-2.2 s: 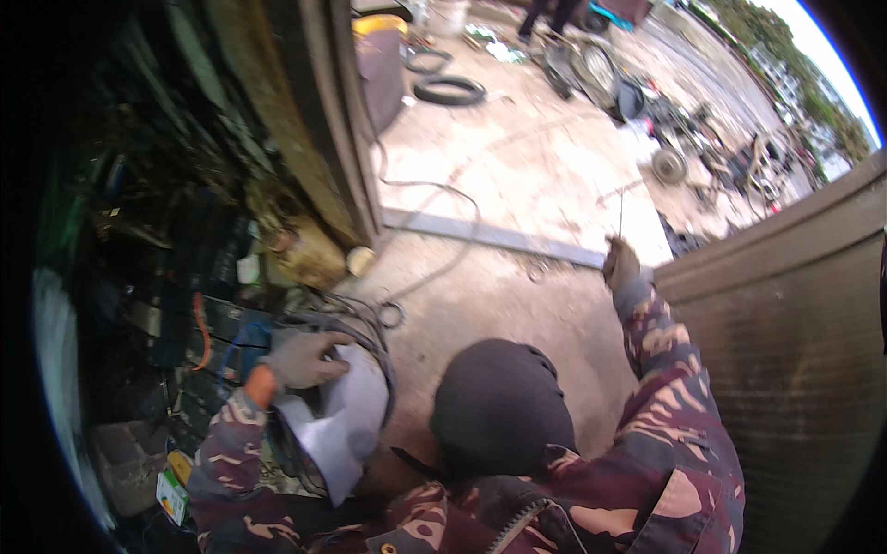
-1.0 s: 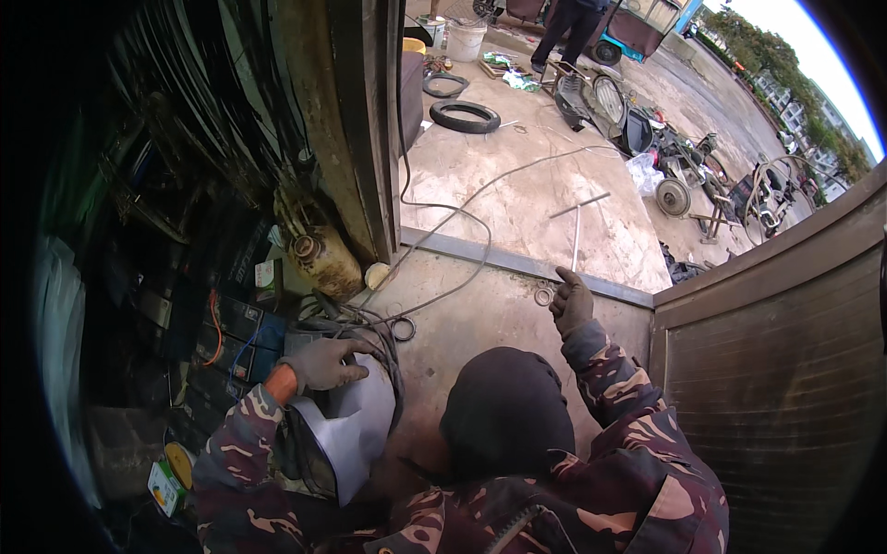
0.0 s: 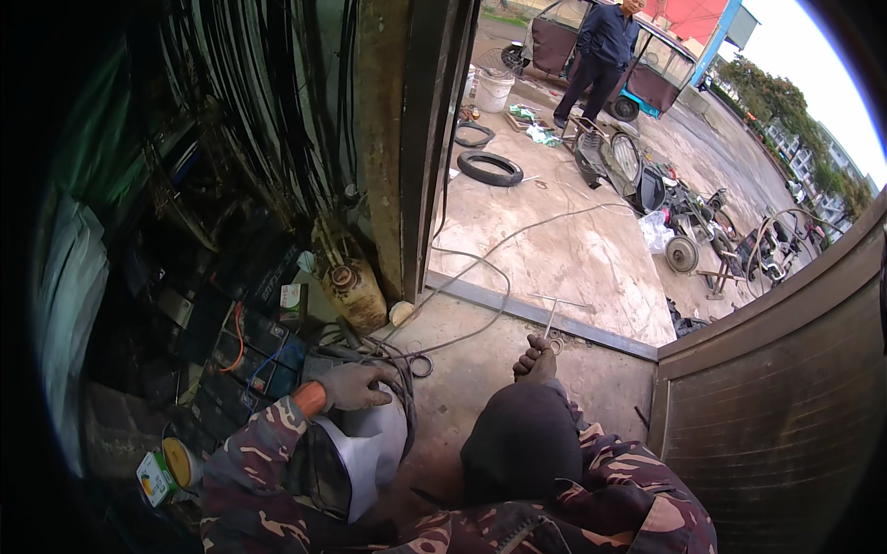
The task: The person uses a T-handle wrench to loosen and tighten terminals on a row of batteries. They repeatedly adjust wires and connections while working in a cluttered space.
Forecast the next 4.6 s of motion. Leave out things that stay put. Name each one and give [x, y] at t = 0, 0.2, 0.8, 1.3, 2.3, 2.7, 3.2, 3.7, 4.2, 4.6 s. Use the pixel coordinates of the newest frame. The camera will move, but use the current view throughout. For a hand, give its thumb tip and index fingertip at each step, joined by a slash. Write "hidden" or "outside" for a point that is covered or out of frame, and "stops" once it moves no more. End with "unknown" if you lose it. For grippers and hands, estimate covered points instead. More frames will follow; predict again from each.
metal T-handle wrench: [552, 319] [557, 315] [602, 185] [555, 260] [542, 303] [580, 325] [604, 319] [660, 320] [528, 191] [516, 228]
right hand: [534, 337]/[531, 338] [543, 331]/[540, 332] [595, 209]/[577, 206] [531, 292]/[508, 306] [527, 321]/[510, 327] [560, 340]/[542, 345] [590, 341]/[573, 344] [642, 331]/[635, 329] [536, 236]/[518, 237] [525, 273]/[512, 277]

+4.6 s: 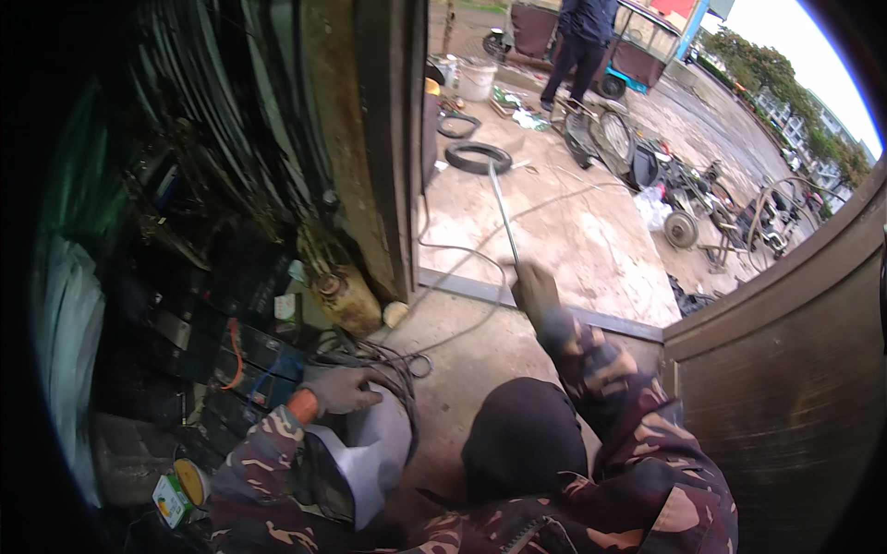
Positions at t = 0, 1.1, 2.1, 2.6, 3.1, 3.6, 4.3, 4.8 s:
metal T-handle wrench: [504, 217] [404, 378] [168, 402] [172, 366] [181, 353] [164, 330] [182, 316] [189, 302]
gray welding mask: [363, 457] [374, 410] stops
left hand: [379, 402]/[383, 384] [367, 362]/[387, 364] [144, 389]/[158, 399] [156, 341]/[160, 357] [173, 351]/[177, 351] [148, 333]/[154, 329] [170, 317]/[175, 314] [172, 295]/[180, 289]
right hand: [517, 264]/[504, 268] [454, 379]/[453, 379] [276, 361]/[283, 328] [278, 376]/[283, 328] [259, 367]/[278, 326] [247, 361]/[257, 320] stops

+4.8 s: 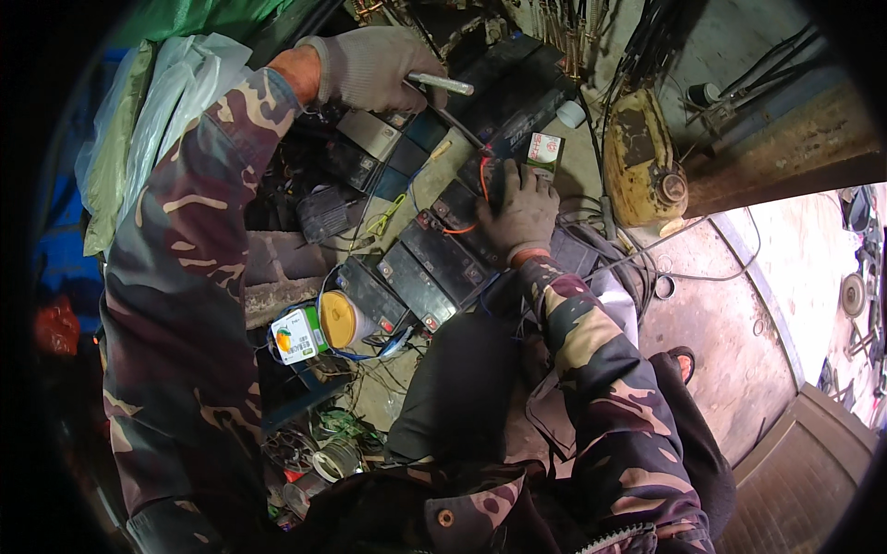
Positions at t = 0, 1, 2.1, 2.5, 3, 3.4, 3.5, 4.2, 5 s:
metal T-handle wrench: [448, 116] [456, 117] [417, 137] [444, 121] [427, 111] [421, 104] [429, 100] [451, 104] [463, 84]
left hand: [419, 100]/[434, 94] [423, 106]/[433, 101] [437, 28]/[478, 77] [364, 48]/[426, 76] [369, 46]/[405, 36] [342, 37]/[384, 30] [358, 27]/[379, 18] [429, 40]/[418, 16] [493, 32]/[460, 89]

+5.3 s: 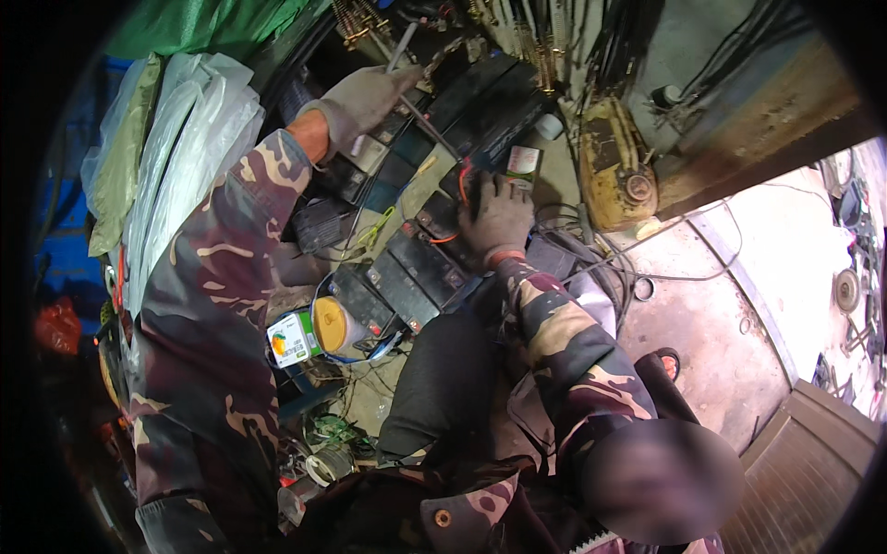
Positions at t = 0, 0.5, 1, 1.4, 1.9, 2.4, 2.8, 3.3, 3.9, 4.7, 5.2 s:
black and blue battery: [475, 191] [493, 205] stops
left hand: [412, 80]/[410, 89] [398, 43]/[421, 61] [404, 49]/[431, 57] [405, 43]/[432, 51] [391, 39]/[424, 46] [409, 62]/[393, 41] [377, 53]/[400, 46] [372, 64]/[375, 50] [371, 67]/[396, 53] [449, 102]/[456, 99] [427, 105]/[434, 100]
right hand: [467, 206]/[487, 176] [467, 305]/[481, 279] [485, 434]/[496, 392] [823, 305]/[820, 280] [507, 433]/[525, 381] [573, 429]/[599, 347] unknown

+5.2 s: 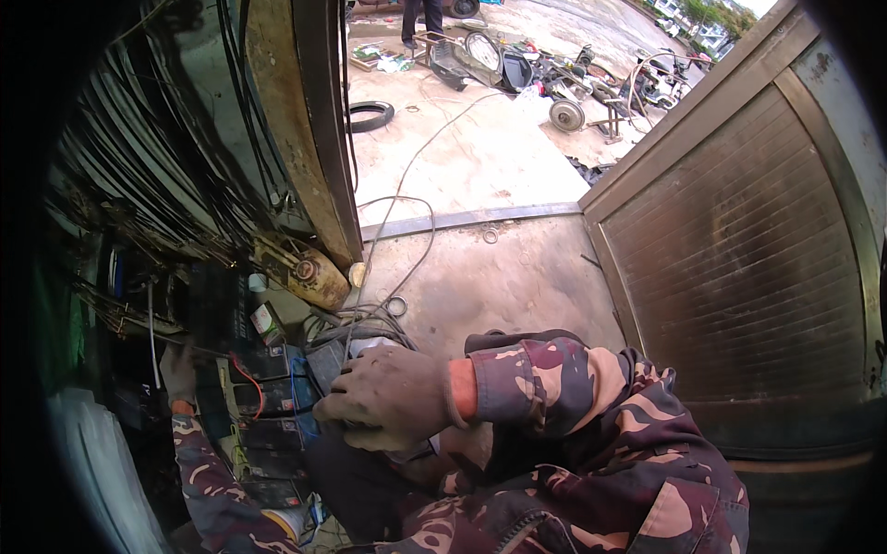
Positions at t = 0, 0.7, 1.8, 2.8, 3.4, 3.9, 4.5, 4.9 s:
metal T-handle wrench: [180, 343] [187, 353] [249, 383] [298, 332] [355, 347] [377, 358] [329, 361] [319, 390]
gray welding mask: [377, 353] [377, 353] [377, 353] [377, 353] [392, 406] [393, 373] [397, 485] outside
left hand: [185, 341]/[186, 334] [195, 343]/[201, 345] [256, 374]/[264, 377] [260, 374]/[268, 374] [399, 400]/[374, 395] [395, 402]/[396, 403] outside/[314, 547] outside
right hand: [356, 436]/[331, 415] [380, 435]/[339, 409] [373, 422]/[336, 395] [363, 373]/[364, 367] [405, 403]/[402, 394] [417, 392]/[423, 392] [372, 367]/[375, 368] [358, 394]/[363, 399]

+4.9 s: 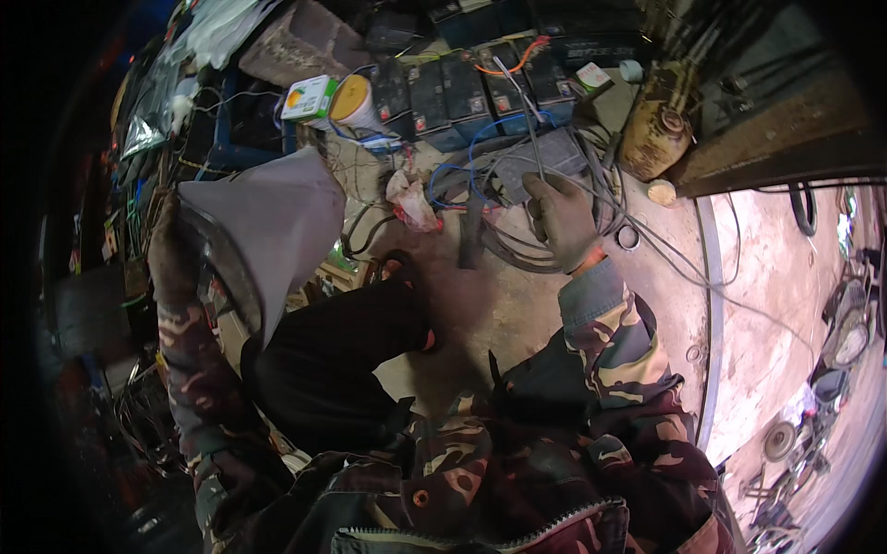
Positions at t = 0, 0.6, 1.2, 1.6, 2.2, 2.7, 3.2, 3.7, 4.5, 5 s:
metal T-handle wrench: [532, 134] [527, 143] [522, 158] [530, 156] [536, 159] [545, 151] [570, 153] [579, 163] [582, 149] [582, 153]
gray welding mask: [261, 235] [255, 193] [284, 196] stops
coiled gray cable: [534, 229] [534, 229] [534, 229] [556, 195] [559, 216] stops
gray rectangular box: [541, 163] [541, 163] [541, 163] [541, 163] [586, 206] [578, 209] stops
blue wire: [468, 155] [468, 155] [468, 155] [501, 140] [523, 167] [523, 187] stops
red and white plastic bag: [412, 201] [412, 201] [412, 201] [427, 215] [445, 232] [459, 245] stops
orange jumper wire: [516, 69] [516, 69] [516, 69] [516, 69] [516, 69] [516, 69] [518, 68] [519, 73] [534, 105] [534, 116]
black and blue battery: [546, 80] [546, 80] [546, 80] [546, 80] [546, 80] [546, 80] [546, 80] [549, 88] [555, 109] [551, 100]
black and blue battery: [507, 89] [507, 89] [507, 89] [507, 89] [507, 89] [507, 89] [507, 89] [507, 89] [518, 127] [518, 120]
left hand: [179, 215]/[176, 190] [232, 230]/[214, 227] [415, 181]/[414, 174] [505, 169]/[488, 147] [535, 244]/[543, 235] [513, 199]/[515, 194] [506, 84]/[496, 77] [554, 52]/[527, 45] [556, 83]/[538, 83] [488, 58]/[469, 66]
right hand: [532, 183]/[525, 190] [536, 190]/[531, 203] [520, 206]/[516, 205] [522, 220]/[523, 218] [529, 220]/[529, 217] [535, 210]/[533, 205] [555, 217]/[553, 210] [564, 224]/[560, 220] [565, 219]/[564, 206] [566, 222]/[564, 210]

